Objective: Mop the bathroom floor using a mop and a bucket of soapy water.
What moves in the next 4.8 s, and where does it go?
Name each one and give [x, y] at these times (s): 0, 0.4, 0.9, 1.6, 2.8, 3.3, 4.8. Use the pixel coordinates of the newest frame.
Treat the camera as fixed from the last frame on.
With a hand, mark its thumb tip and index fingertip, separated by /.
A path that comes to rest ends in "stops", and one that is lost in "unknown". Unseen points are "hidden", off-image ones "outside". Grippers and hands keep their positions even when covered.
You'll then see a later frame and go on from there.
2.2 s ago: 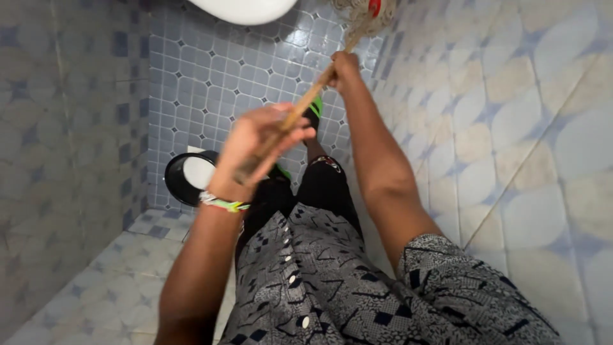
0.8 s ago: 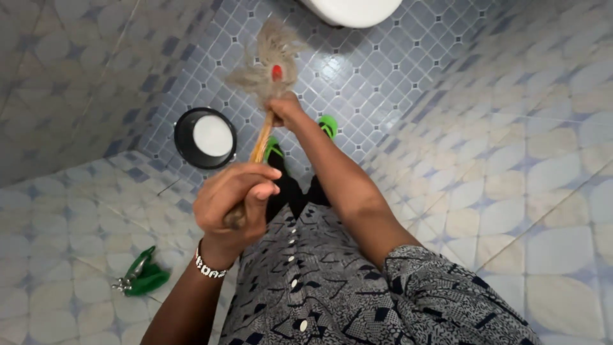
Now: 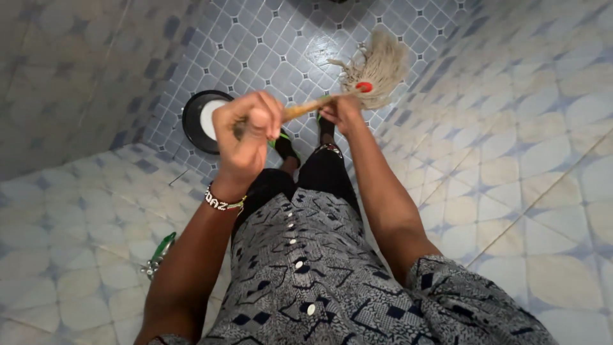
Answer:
string mop with wooden handle: [335, 98] [270, 65] [248, 79] [282, 29] [250, 107] [259, 26] [315, 136]
left hand: [259, 116]/[267, 134] [265, 142]/[259, 153] [316, 140]/[299, 167] [304, 93]/[303, 103] [231, 165]/[233, 171] [259, 65]/[265, 57] [241, 168]/[241, 182]
right hand: [334, 96]/[328, 99] [280, 58]/[268, 69] [247, 93]/[248, 92] [279, 33]/[281, 33] [254, 96]/[256, 100] [266, 17]/[267, 16] [303, 114]/[303, 114]

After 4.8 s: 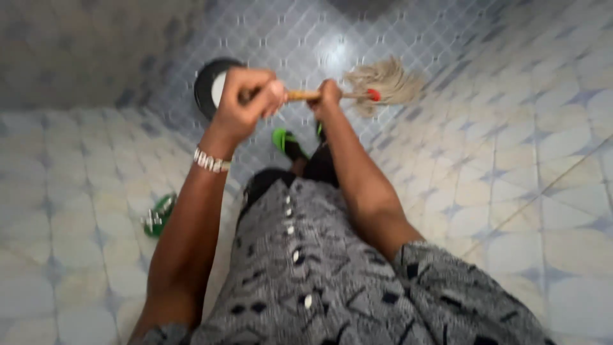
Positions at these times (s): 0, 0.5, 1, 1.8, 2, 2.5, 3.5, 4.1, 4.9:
string mop with wooden handle: [340, 96] [277, 69] [298, 97] [359, 102] [301, 68] [323, 25] [397, 49] [293, 71] [371, 73]
left hand: [280, 86]/[275, 105] [321, 138]/[303, 148] [259, 107]/[256, 137] [359, 92]/[323, 103] [371, 117]/[337, 120] [335, 38]/[311, 69] [382, 26]/[392, 43] [324, 114]/[325, 121] [360, 64]/[362, 82]
right hand: [324, 85]/[324, 86] [272, 74]/[271, 78] [290, 92]/[297, 98] [326, 79]/[316, 87] [312, 84]/[300, 84] [324, 21]/[317, 27] [387, 48]/[382, 52] [280, 68]/[283, 71] [371, 53]/[368, 56]

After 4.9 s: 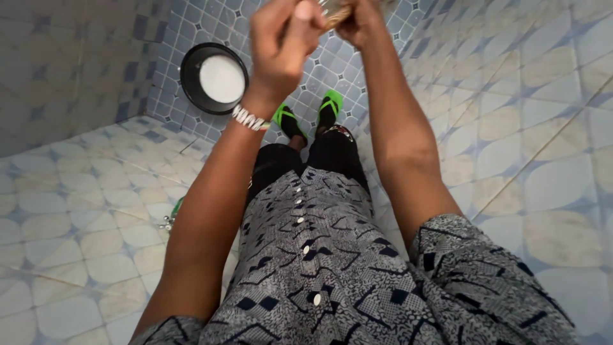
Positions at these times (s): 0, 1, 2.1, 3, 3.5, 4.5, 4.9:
string mop with wooden handle: [343, 13] [347, 66] outside [424, 11] [331, 136] [336, 35] outside
left hand: [305, 5]/[317, 27] outside outside outside [285, 160]/[283, 143] [243, 31]/[247, 36] outside
right hand: outside [339, 51]/[336, 52] outside [404, 33]/outside [312, 135]/[309, 126] [323, 21]/[326, 26] outside

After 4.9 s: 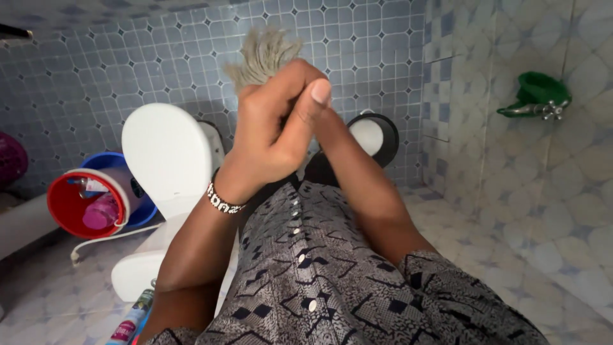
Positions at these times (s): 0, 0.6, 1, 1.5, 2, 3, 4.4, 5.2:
string mop with wooden handle: [265, 67] [395, 78] [405, 99] [288, 110] [343, 76] [307, 58] [3, 66] outside
left hand: [318, 88]/[320, 102] [386, 95]/[380, 114] [410, 127]/[396, 142] [403, 152]/[401, 147] [398, 112]/[401, 120] [359, 110]/[355, 112] outside outside
right hand: [268, 88]/[280, 98] [375, 81]/[373, 83] [345, 123]/[342, 114] [293, 117]/[293, 124] [328, 110]/[324, 105] [308, 66]/[311, 68] [116, 84]/[116, 81] [6, 53]/[22, 60]

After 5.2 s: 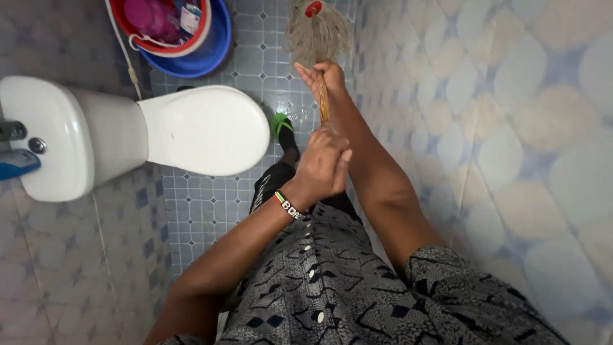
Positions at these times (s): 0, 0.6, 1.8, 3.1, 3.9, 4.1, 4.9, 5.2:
string mop with wooden handle: [319, 63] outside outside outside outside outside outside outside
left hand: [346, 149]/[344, 142] [332, 2]/outside outside outside outside outside outside outside
right hand: [317, 66]/[314, 60] outside outside outside outside outside outside outside

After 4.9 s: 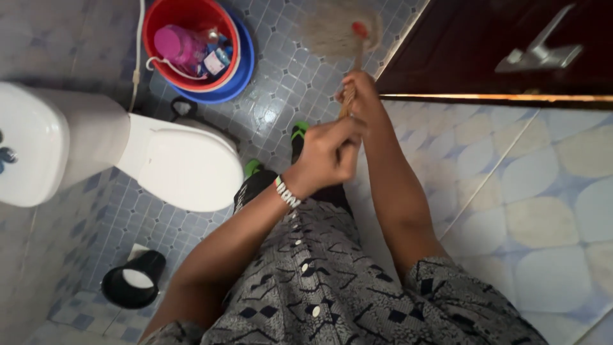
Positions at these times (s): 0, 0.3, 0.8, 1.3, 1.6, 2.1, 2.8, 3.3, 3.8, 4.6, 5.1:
string mop with wooden handle: [355, 69] [344, 101] [296, 169] [324, 126] [371, 63] outside [434, 7] [375, 90] [308, 145] [242, 274] [240, 311]
left hand: [346, 138]/[361, 133] [306, 172]/[319, 174] [259, 255]/[276, 260] [287, 205]/[309, 207] [340, 138]/[365, 134] [435, 26]/[462, 15] [436, 31]/[443, 36] [338, 145]/[344, 152] [279, 239]/[291, 239] outside outside
right hand: [346, 79]/[349, 79] [330, 101]/[332, 102] [301, 151]/[296, 158] [324, 106]/[324, 109] [361, 69]/[358, 69] outside [418, 6]/[413, 15] [357, 85]/[356, 89] [297, 137]/[298, 133] [255, 261]/[257, 264] [262, 299]/[260, 297]

